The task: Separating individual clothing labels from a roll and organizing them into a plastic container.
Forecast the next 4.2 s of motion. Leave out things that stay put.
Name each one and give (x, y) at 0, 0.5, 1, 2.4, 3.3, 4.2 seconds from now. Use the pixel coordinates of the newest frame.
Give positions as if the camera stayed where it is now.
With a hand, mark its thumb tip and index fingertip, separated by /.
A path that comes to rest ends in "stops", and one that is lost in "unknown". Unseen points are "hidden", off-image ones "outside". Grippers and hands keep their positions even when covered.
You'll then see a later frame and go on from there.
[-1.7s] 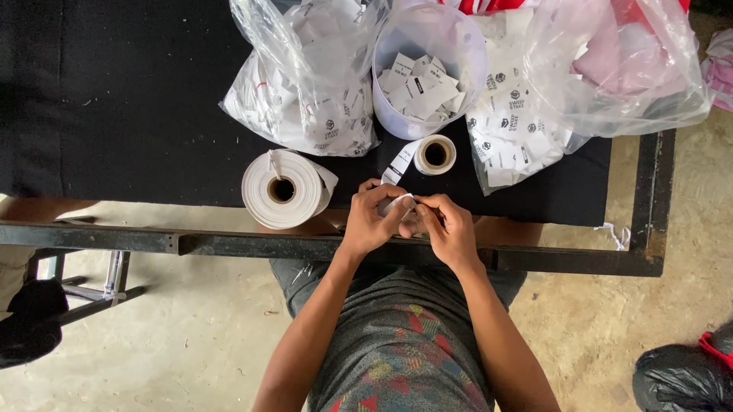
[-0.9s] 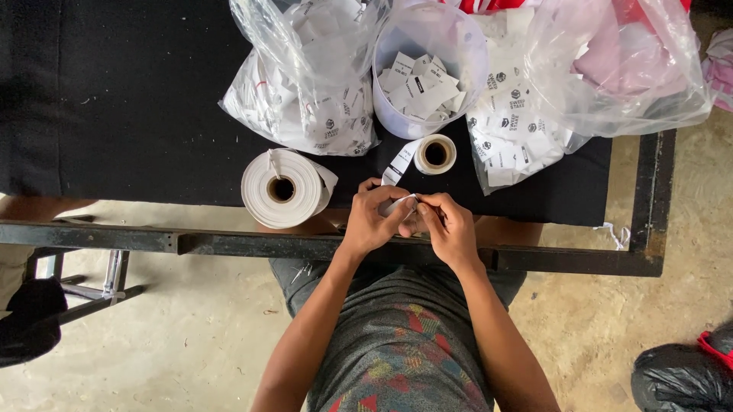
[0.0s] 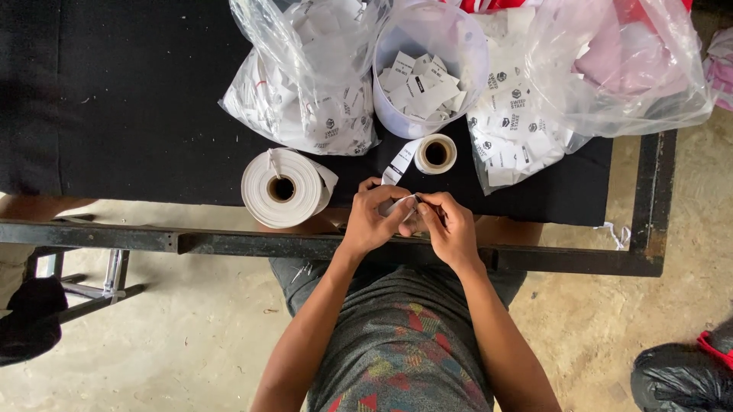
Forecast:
white printed label strip from the small roll: (395, 198) (395, 198) (395, 199) (394, 196) (404, 198) (415, 205)
red and black thread snips: (432, 208) (433, 209) (433, 210) (441, 213) (438, 211) (451, 207)

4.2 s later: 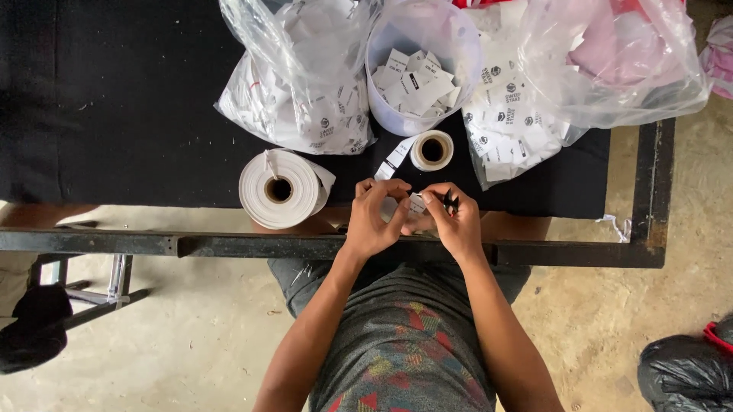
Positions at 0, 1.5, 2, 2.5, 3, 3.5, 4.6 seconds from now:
white printed label strip from the small roll: (412, 201) (408, 205) (396, 190) (394, 192) (400, 196) stops
red and black thread snips: (449, 203) (445, 203) (428, 205) (422, 208) (431, 206) stops
left hand: (407, 200)/(410, 190) (403, 199)/(407, 198) (392, 186)/(394, 182) (394, 187)/(398, 181) (398, 190)/(402, 185) (408, 195)/(406, 183) (402, 189)/(404, 182)
right hand: (426, 192)/(423, 196) (421, 194)/(418, 197) (416, 205)/(412, 193) (408, 203)/(408, 192) (417, 201)/(414, 193) (413, 200)/(413, 195) (406, 202)/(407, 191)

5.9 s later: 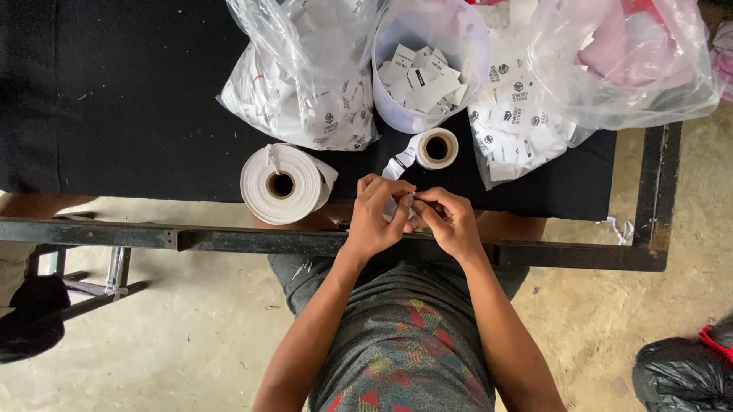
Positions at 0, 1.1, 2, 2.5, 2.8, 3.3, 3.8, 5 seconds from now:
white printed label strip from the small roll: (401, 199) (398, 202) (407, 203) (408, 199) (393, 186) (416, 190) (416, 191) (408, 196)
red and black thread snips: (436, 208) (437, 208) (447, 203) (461, 199) (463, 195) (468, 202) (470, 220) (458, 236)
left hand: (405, 198)/(416, 187) (406, 199)/(417, 189) (407, 195)/(414, 185) (413, 197)/(416, 191) (395, 186)/(397, 181) (415, 195)/(417, 191) (401, 191)/(409, 187) (392, 189)/(395, 174)
right hand: (415, 198)/(411, 201) (415, 200)/(412, 203) (428, 194)/(421, 188) (440, 186)/(429, 184) (445, 185)/(433, 178) (445, 188)/(442, 190) (442, 203)/(440, 198) (440, 211)/(420, 215)

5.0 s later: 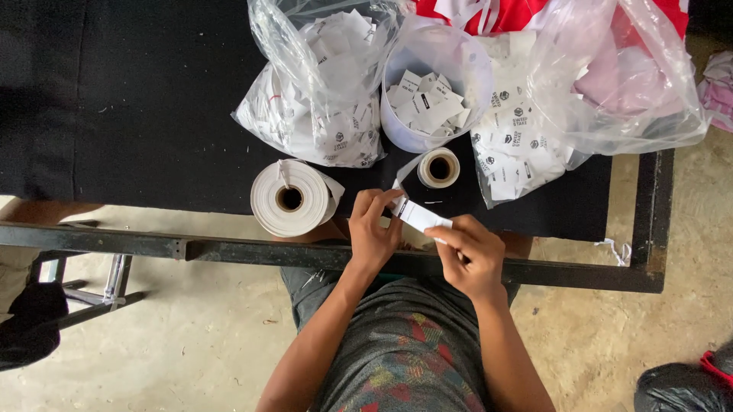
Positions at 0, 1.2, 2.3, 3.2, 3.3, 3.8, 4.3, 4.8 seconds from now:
white printed label strip from the small roll: (412, 213) (433, 214) (398, 194) (405, 200) (406, 199) (413, 199) stops
red and black thread snips: (460, 253) (487, 223) (450, 207) (435, 218) (435, 218) (441, 223) stops
left hand: (396, 206)/(400, 191) (433, 233)/(422, 234) (404, 207)/(412, 202) (413, 214)/(410, 198) (415, 216)/(411, 199) (422, 220)/(426, 211) (423, 224)/(424, 212) (420, 228)/(420, 212)
right hand: (443, 228)/(424, 232) (463, 203)/(481, 179) (428, 195)/(430, 190) (421, 220)/(416, 208) (421, 220)/(417, 211) (425, 228)/(422, 218) (432, 225)/(427, 217) (431, 218)/(429, 227)

